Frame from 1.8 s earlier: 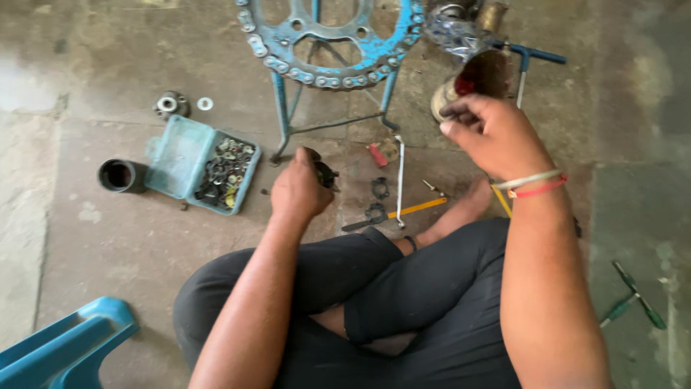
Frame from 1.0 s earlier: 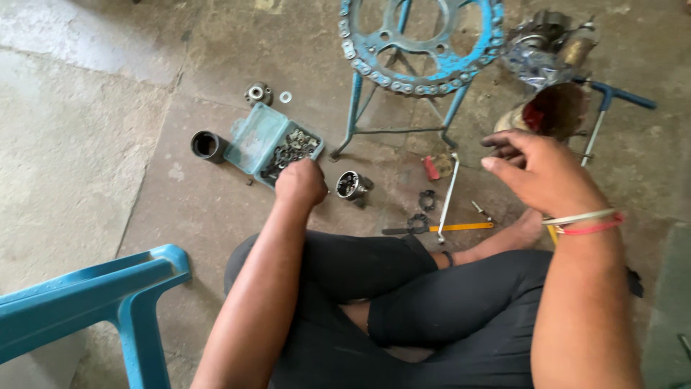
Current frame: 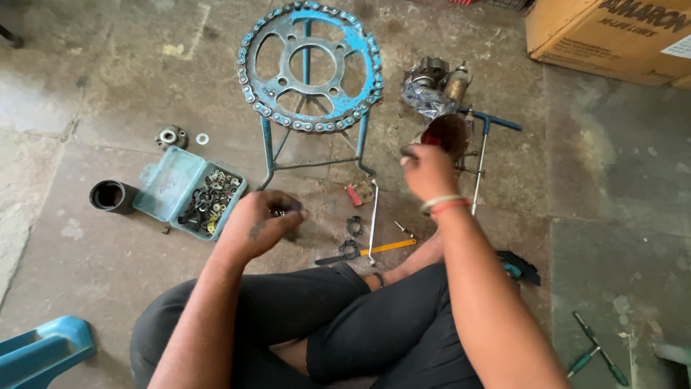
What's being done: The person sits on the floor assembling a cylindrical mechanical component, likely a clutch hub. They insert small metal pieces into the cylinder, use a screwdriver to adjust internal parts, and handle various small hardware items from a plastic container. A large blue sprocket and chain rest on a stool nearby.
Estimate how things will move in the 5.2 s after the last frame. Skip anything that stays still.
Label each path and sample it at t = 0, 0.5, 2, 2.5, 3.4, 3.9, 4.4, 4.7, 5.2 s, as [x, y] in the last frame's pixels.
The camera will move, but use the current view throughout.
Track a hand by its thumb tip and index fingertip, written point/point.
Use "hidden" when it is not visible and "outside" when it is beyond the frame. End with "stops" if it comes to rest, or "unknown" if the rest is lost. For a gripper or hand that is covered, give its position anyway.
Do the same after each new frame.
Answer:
round metal end cap housing: [281, 214] [281, 214] [281, 214] [281, 218] [282, 224] [317, 197] [332, 209] stops
small carbon brush with copper lead and screw: hidden hidden [319, 210] [317, 214] hidden hidden [384, 183] [363, 194] [338, 199]
left hand: [302, 214]/[294, 215] [287, 192]/[284, 193] [311, 220]/[312, 186] [312, 221]/[314, 183] [289, 242]/[262, 214] [320, 225]/[316, 176] [318, 213]/[337, 188] [327, 218]/[333, 187] [331, 225]/[330, 188]
right hand: [404, 159]/[403, 150] [392, 152]/[392, 145] [335, 210]/[333, 202] [335, 213]/[329, 211] [300, 253]/[290, 251] [432, 159]/[422, 150] [397, 181]/[387, 169] [374, 190]/[368, 179] [347, 196]/[345, 185]

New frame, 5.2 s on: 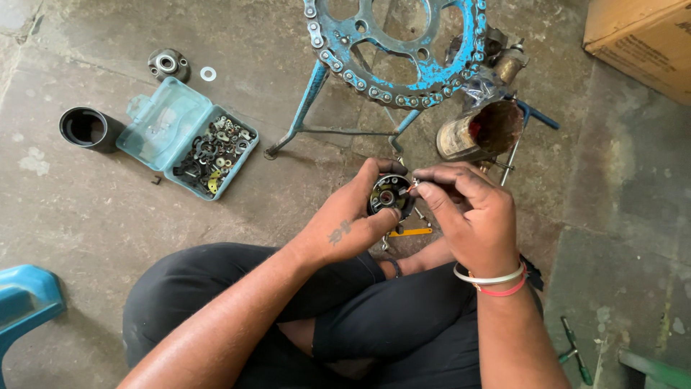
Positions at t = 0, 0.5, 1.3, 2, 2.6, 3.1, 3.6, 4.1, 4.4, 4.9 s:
round metal end cap housing: [391, 198] [390, 199] [387, 188] [385, 189] [380, 195] [378, 195] [372, 200] [370, 212] [371, 211] [376, 209]
small carbon brush with copper lead and screw: [410, 187] [403, 186] [401, 182] [401, 182] [392, 182] [395, 175] [391, 175] hidden hidden hidden
left hand: [394, 215]/[394, 169] [396, 216]/[393, 173] [390, 198]/[387, 163] [387, 200]/[386, 162] [385, 196]/[386, 169] [381, 201]/[384, 165] [370, 195]/[383, 169] [369, 181]/[382, 177] stops
right hand: [424, 186]/[423, 173] [414, 185]/[415, 171] [414, 179]/[417, 173] [415, 179]/[415, 173] [399, 184]/[402, 173] [401, 176]/[403, 166] [397, 178]/[398, 169] [392, 189]/[389, 174] [390, 188]/[392, 176] [394, 188]/[395, 177]

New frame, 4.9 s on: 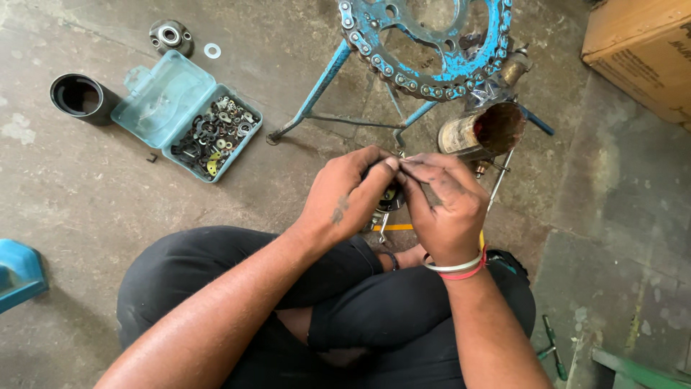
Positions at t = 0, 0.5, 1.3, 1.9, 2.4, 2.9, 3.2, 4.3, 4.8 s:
round metal end cap housing: [389, 192] [386, 184] [391, 186] [392, 186] [390, 189] [387, 185] [389, 182] [387, 181] [366, 173]
left hand: [386, 163]/[391, 165] [391, 176]/[394, 162] [400, 188]/[394, 170] [404, 191]/[392, 173] [398, 191]/[390, 175] [393, 186]/[387, 171] [394, 183]/[384, 171] [391, 181]/[385, 165] [381, 167]/[377, 155]
right hand: [406, 173]/[409, 162] [407, 172]/[409, 160] [412, 177]/[413, 164] [419, 182]/[414, 169] [406, 181]/[410, 168] [401, 176]/[413, 165] [406, 169]/[414, 162] [401, 173]/[406, 163] [562, 214]/[555, 215]

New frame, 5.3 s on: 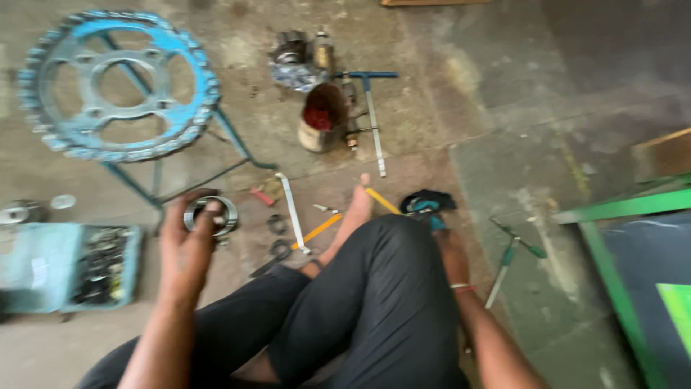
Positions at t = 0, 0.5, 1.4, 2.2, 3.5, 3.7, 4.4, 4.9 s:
long yellow screwdriver with green handle: [389, 205] [457, 195] [382, 242] [341, 158] [342, 167] [343, 166] [340, 162] [334, 165]
right hand: [434, 235]/[439, 231] [492, 231]/[496, 206] [445, 273]/[455, 245] [386, 139]/[418, 106] [390, 153]/[408, 131] [391, 150]/[408, 127] [391, 142]/[406, 125] [381, 153]/[400, 127]

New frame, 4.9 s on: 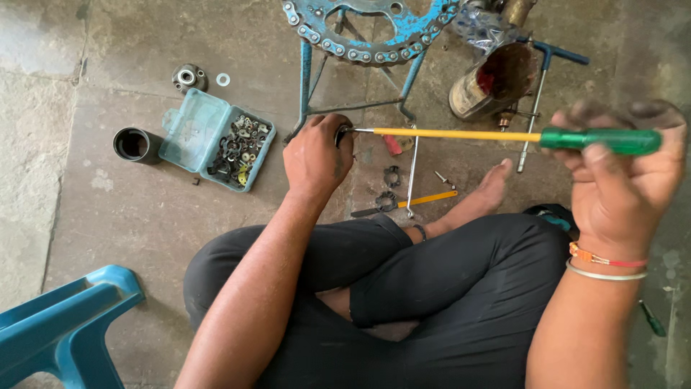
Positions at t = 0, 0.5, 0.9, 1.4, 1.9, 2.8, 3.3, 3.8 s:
round metal end cap housing: [342, 134] [340, 135] [354, 139] [368, 168] [362, 163] [356, 153] [361, 158] [353, 148]
long yellow screwdriver with green handle: [510, 136] [510, 135] [525, 201] [509, 248] [486, 246] [553, 179] [532, 191] [517, 204]
left hand: [349, 133]/[345, 124] [348, 133]/[345, 124] [364, 138]/[363, 128] [372, 172]/[377, 159] [366, 167]/[370, 151] [367, 158]/[360, 148] [367, 162]/[365, 152] [362, 149]/[363, 139]
right hand: [589, 144]/[631, 119] [596, 145]/[624, 128] [575, 246]/[604, 220] [564, 301]/[555, 259] [550, 318]/[518, 278] [600, 235]/[602, 206] [575, 276]/[581, 251] [576, 313]/[594, 285]

